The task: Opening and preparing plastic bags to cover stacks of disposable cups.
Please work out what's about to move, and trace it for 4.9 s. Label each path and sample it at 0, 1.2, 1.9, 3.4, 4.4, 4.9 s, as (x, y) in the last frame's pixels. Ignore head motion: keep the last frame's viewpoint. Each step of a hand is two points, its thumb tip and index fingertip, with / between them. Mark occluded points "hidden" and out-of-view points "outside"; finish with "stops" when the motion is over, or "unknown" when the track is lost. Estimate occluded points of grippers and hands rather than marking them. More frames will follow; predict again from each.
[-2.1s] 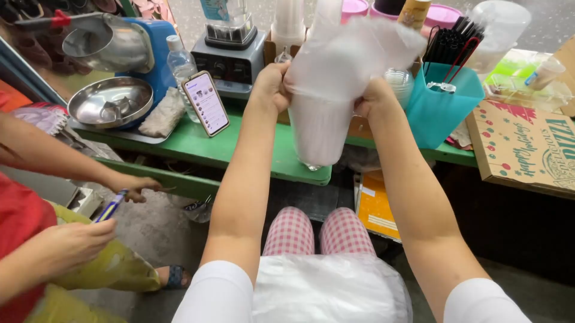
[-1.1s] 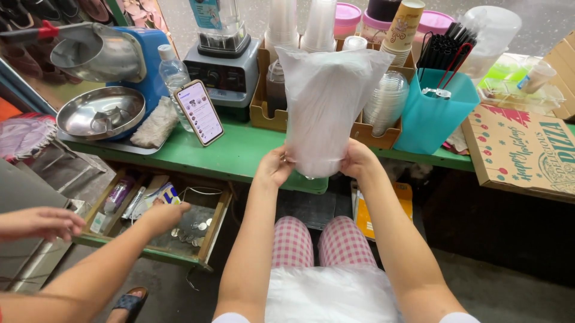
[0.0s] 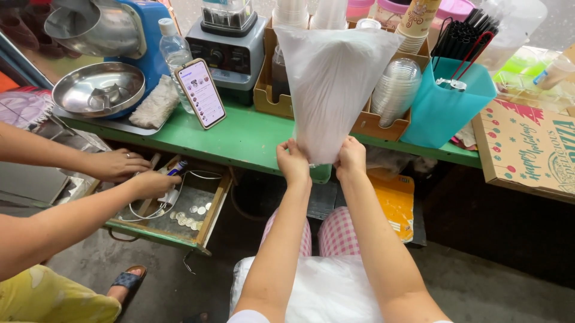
bundle of white plastic bags: (323, 287) (323, 287) (323, 287) (356, 291) (335, 286) (343, 296)
translucent plastic bag: (330, 88) (328, 156) stops
translucent plastic bag: hidden hidden hidden (429, 286) (435, 275) (527, 251)
left hand: (288, 141)/(293, 143) (289, 94)/(278, 62) (316, 174)/(301, 130) (315, 266)/(312, 271) (291, 265)/(289, 272) outside/(351, 313)
right hand: (342, 138)/(339, 140) (388, 98)/(365, 65) (319, 177)/(325, 145) (443, 259)/(445, 262) (487, 260)/(484, 264) outside

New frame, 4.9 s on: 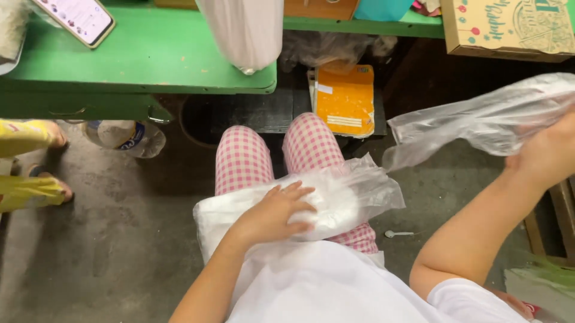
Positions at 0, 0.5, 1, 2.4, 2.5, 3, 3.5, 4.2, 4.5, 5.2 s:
bundle of white plastic bags: (301, 208) (295, 196) stops
translucent plastic bag: (481, 117) (281, 185) (265, 178) outside outside outside outside outside outside outside
left hand: (310, 229)/(316, 217) (281, 128)/(278, 130) (254, 141)/(257, 148) outside outside outside outside (229, 8)/(230, 1) (213, 29)/(219, 46) (217, 37)/(229, 45)
right hand: outside/(555, 125) (270, 260)/(271, 267) (285, 168)/(294, 162) unknown

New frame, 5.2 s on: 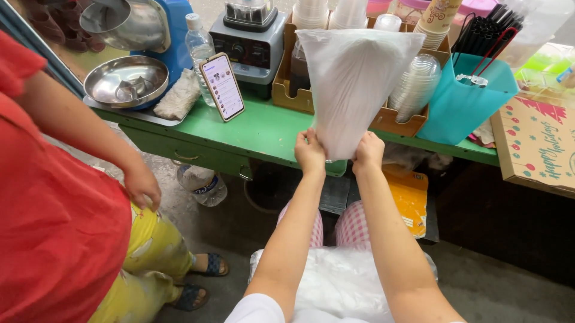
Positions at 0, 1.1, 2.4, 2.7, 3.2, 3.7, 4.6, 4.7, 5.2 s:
translucent plastic bag: (353, 88) (350, 88) (338, 89) stops
translucent plastic bag: hidden hidden hidden hidden hidden hidden (477, 218) (466, 215) (332, 266)
left hand: (308, 129)/(314, 136) (316, 123)/(317, 114) (264, 124)/(238, 114) (259, 117)/(232, 111) (262, 121)/(238, 111) (285, 153)/(274, 143) (327, 251)/(329, 236) (337, 227)/(338, 213) (359, 244)/(366, 233)
right hand: (358, 133)/(354, 136) (361, 90)/(348, 92) (361, 161)/(378, 125) (395, 176)/(407, 152) (399, 187)/(412, 169) (407, 203)/(406, 204) (559, 179)/(559, 193) (517, 193)/(517, 201) (310, 314)/(310, 311)

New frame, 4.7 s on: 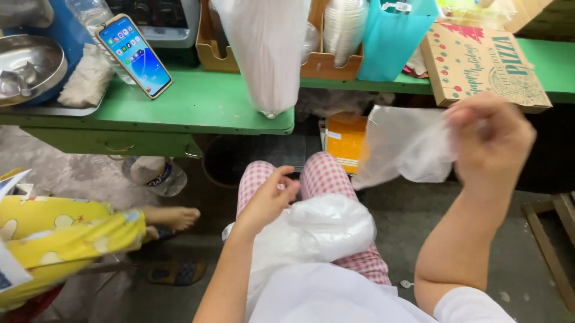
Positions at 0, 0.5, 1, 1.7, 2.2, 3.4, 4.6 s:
translucent plastic bag: (409, 145) (297, 224) (291, 184) (309, 127) (289, 68) outside (273, 27)
left hand: (296, 186)/(296, 172) (320, 197)/(325, 186) (304, 169)/(312, 154) (269, 120)/(267, 129) outside (249, 37)/(242, 39) (248, 81)/(257, 86)
right hand: (451, 113)/(452, 121) (282, 275)/(282, 271) (318, 166)/(313, 137) (334, 103)/(336, 108) outside outside/(287, 7) (298, 71)/(294, 75)

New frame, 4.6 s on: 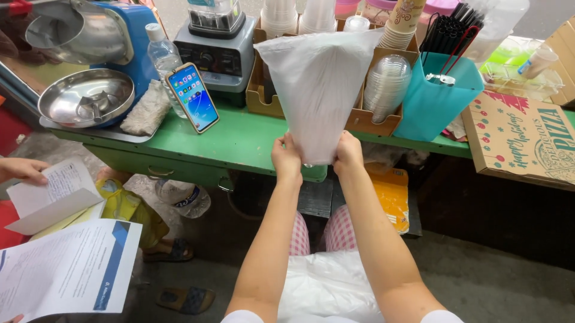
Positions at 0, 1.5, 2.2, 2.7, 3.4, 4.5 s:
bundle of white plastic bags: (331, 287) (331, 287) (331, 288) (334, 297) (337, 287) (334, 307)
translucent plastic bag: (317, 90) (309, 162) stops
left hand: (286, 133)/(293, 139) (312, 164)/(290, 118) (297, 269)/(297, 261) (289, 271)/(290, 265) (284, 264)/(285, 264) (346, 248)/(351, 237)
right hand: (334, 128)/(330, 131) (311, 162)/(313, 129) (372, 260)/(373, 258) (383, 251)/(380, 252) (405, 246)/(408, 252) (296, 318)/(299, 318)

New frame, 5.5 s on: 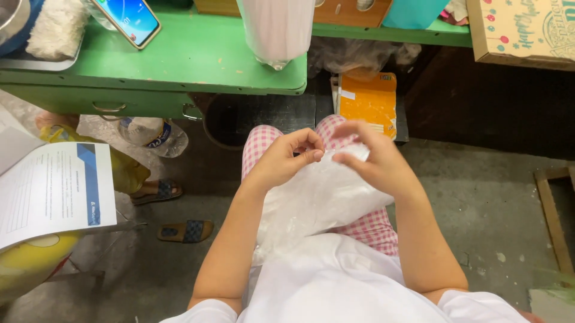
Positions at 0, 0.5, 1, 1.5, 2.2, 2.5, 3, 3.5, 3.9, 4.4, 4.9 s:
translucent plastic bag: (319, 184) (319, 181) (319, 145) (339, 95) outside outside outside outside outside outside outside
left hand: (326, 154)/(324, 150) (317, 145)/(312, 148) (296, 94)/(287, 120) (271, 19)/(259, 50) outside outside outside (255, 14)/outside (248, 8)/(251, 10) (252, 20)/(262, 28) (242, 18)/(251, 26)
right hand: (334, 154)/(336, 129) (327, 148)/(325, 148) (353, 139)/(347, 129) (400, 60)/(399, 64) outside outside outside outside outside (305, 13)/(304, 14) (308, 6)/(303, 13)

